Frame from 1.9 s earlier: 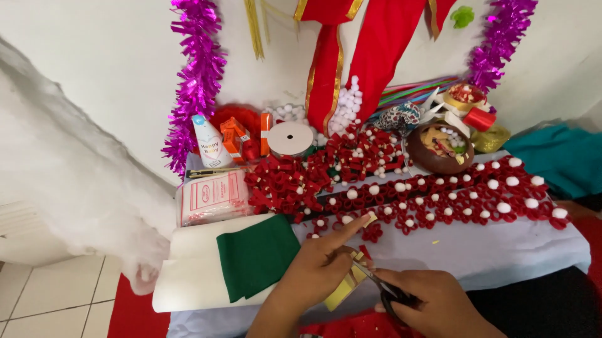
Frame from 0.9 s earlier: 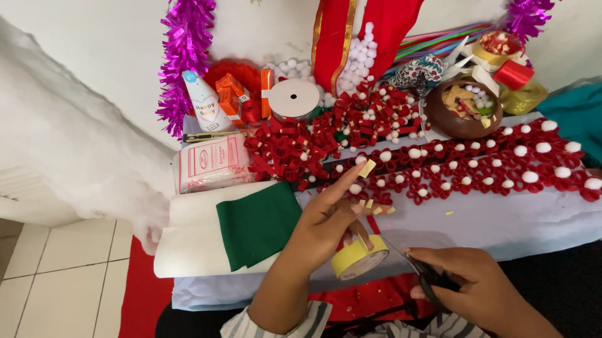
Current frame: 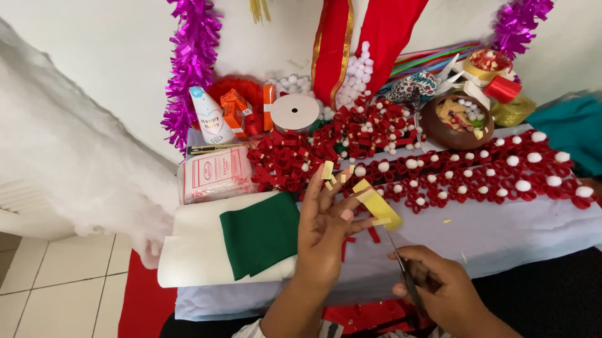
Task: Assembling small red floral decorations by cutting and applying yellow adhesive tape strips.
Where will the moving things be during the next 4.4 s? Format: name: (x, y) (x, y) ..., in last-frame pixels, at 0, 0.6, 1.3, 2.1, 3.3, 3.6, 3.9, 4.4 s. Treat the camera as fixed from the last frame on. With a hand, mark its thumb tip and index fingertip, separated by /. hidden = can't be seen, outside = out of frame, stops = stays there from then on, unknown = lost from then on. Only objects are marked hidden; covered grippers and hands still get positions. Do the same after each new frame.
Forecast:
black-handled scissors: (404, 269) (402, 268) (403, 267) (412, 261) (408, 251) (421, 247) (423, 248) (436, 243)
roll of yellow tape: (378, 206) (384, 205) (383, 205) (387, 226) (367, 217) (369, 221) (370, 231) (344, 231)
bunch of cut yellow tape pieces: (334, 176) (339, 177) (340, 177) (359, 185) (361, 192) (365, 194) (368, 197) (332, 177)
left hand: (347, 213)/(323, 166) (353, 214)/(328, 167) (353, 213)/(329, 168) (368, 223)/(350, 170) (362, 218)/(359, 174) (365, 224)/(363, 179) (365, 228)/(360, 179) (339, 221)/(326, 162)
right hand: (393, 289)/(391, 259) (394, 284)/(389, 254) (393, 284)/(392, 252) (407, 283)/(410, 247) (401, 270)/(400, 240) (436, 238)/(401, 248) (447, 226)/(409, 248) (427, 254)/(418, 232)

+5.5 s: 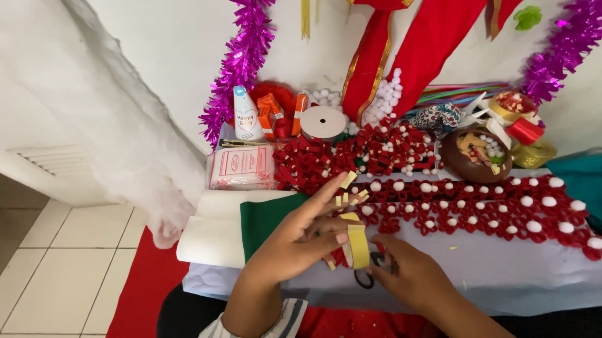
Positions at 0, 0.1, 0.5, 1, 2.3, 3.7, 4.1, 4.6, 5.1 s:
roll of yellow tape: (356, 245) (372, 253) (428, 271) (435, 284) (437, 257) stops
bunch of cut yellow tape pieces: (349, 192) (364, 200) (408, 222) (421, 234) (358, 226) (369, 224) (365, 221) stops
left hand: (345, 241)/(345, 175) (360, 249)/(361, 184) (399, 280)/(405, 220) (402, 294)/(424, 235) (353, 243)/(356, 215) (386, 267)/(364, 219) (384, 263)/(362, 219) (383, 265)/(366, 224) (386, 266)/(366, 225)
right hand: (375, 274)/(375, 240) (385, 278)/(383, 238) (419, 281)/(404, 256) (431, 303)/(417, 303) (377, 229)/(379, 229) (394, 257)/(398, 253) (395, 260)/(395, 255) (394, 262)/(393, 255) (392, 263)/(396, 260)

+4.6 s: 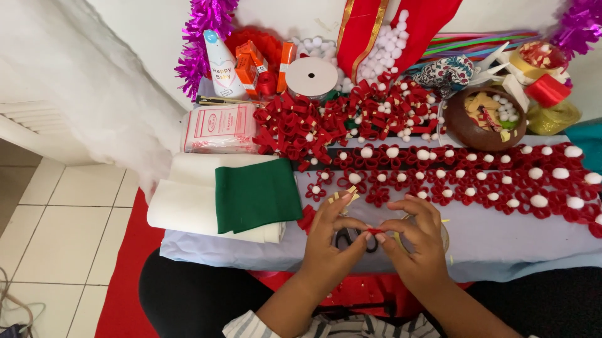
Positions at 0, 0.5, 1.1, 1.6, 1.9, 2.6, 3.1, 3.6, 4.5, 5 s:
small red fabric strip: (374, 231) (375, 233) (357, 233) (372, 244) (367, 231) (374, 232) (373, 233) (366, 228) (373, 228) (372, 227)
bunch of cut yellow tape pieces: (345, 194) (346, 196) (329, 188) (345, 194) (326, 194) (331, 196) (334, 196) (334, 197) (335, 198) (335, 205)
left hand: (365, 241)/(349, 197) (369, 243)/(349, 198) (354, 235)/(321, 182) (366, 245)/(338, 190) (363, 234)/(332, 193) (369, 238)/(344, 199) (371, 238)/(342, 193) (366, 234)/(334, 192) (368, 234)/(344, 196) (370, 232)/(352, 206)
right hand: (378, 238)/(379, 231) (376, 239)/(381, 236) (385, 231)/(385, 223) (381, 229)/(384, 227) (384, 236)/(386, 233) (379, 239)/(396, 223) (382, 239)/(395, 220) (377, 237)/(378, 233) (378, 233)/(380, 230) (377, 234)/(382, 222)

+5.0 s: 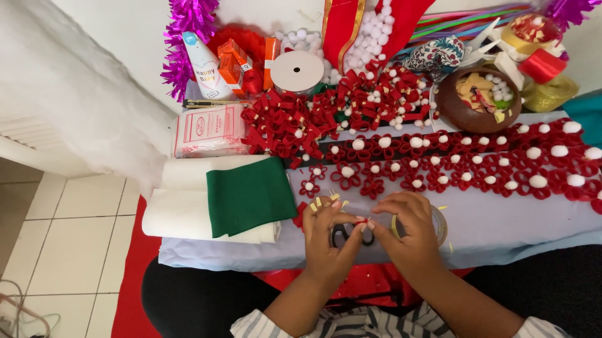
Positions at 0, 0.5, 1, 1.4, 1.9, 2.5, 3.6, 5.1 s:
bunch of cut yellow tape pieces: (325, 201) (324, 201) (328, 201) (329, 200) (328, 197) (324, 199) (317, 198) (299, 184)
left hand: (363, 226)/(342, 201) (361, 223)/(341, 201) (362, 225)/(345, 202) (362, 225)/(343, 200) (358, 225)/(340, 197) (354, 222)/(336, 198) (350, 222)/(333, 199) (308, 207)/(294, 177)
right hand: (371, 227)/(376, 214) (369, 224)/(370, 215) (370, 226)/(371, 218) (371, 227)/(372, 219) (374, 228)/(376, 222) (366, 229)/(370, 214) (376, 226)/(377, 214) (346, 216)/(348, 210)

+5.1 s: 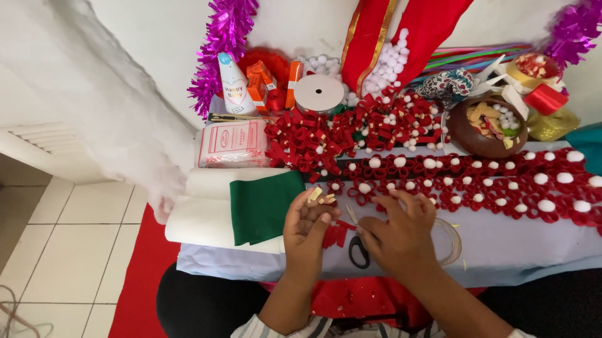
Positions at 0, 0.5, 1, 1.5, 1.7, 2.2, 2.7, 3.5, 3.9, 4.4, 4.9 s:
small red fabric strip: hidden (355, 229) (360, 239) (362, 233) (361, 230) (359, 230) (362, 230) (381, 254) (365, 234) stops
bunch of cut yellow tape pieces: (321, 196) (331, 199) (340, 202) (327, 202) (322, 204) (324, 207) (328, 202) (361, 211) (334, 199) (331, 204) (333, 204)
left hand: (328, 218)/(315, 189) (344, 224)/(336, 197) (356, 236)/(343, 198) (357, 231)/(341, 201) (352, 227)/(337, 204) (353, 228)/(343, 207) (360, 234)/(339, 200) (375, 254)/(352, 195) (359, 234)/(329, 192) (362, 236)/(338, 202) (361, 236)/(339, 201)
right hand: (363, 228)/(366, 224) (359, 237)/(358, 229) (366, 240)/(367, 230) (375, 234)/(377, 219) (376, 234)/(376, 216) (369, 240)/(373, 219) (369, 241)/(376, 221) (387, 224)/(387, 218) (383, 236)/(392, 212) (372, 245)/(387, 214) (374, 243)/(383, 215)

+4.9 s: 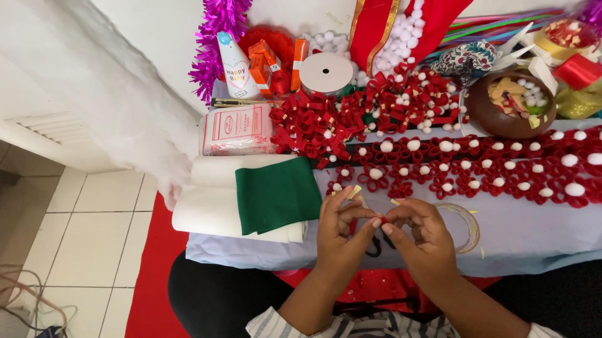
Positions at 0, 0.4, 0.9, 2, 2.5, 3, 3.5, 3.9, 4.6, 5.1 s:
small red fabric strip: (383, 221) (380, 218) (382, 219) (384, 219) (387, 219) (385, 219) (383, 220) (380, 217) (413, 205) hidden
bunch of cut yellow tape pieces: (346, 192) (339, 194) (342, 198) (342, 204) (346, 204) (346, 201) (347, 201) (345, 198) (333, 197) (337, 193)
left hand: (376, 225)/(352, 188) (374, 222)/(349, 190) (377, 227)/(353, 195) (378, 226)/(359, 205) (380, 225)/(361, 204) (377, 222)/(361, 202) (374, 225)/(360, 203) (373, 223)/(359, 202) (357, 218)/(355, 203) (343, 213)/(333, 190)
right hand: (389, 231)/(399, 202) (388, 228)/(386, 222) (388, 227)/(386, 220) (387, 226)/(386, 218) (392, 225)/(391, 219) (388, 232)/(394, 216) (386, 229)/(391, 221) (386, 231)/(388, 217) (417, 213)/(421, 209) (380, 215)/(382, 208)

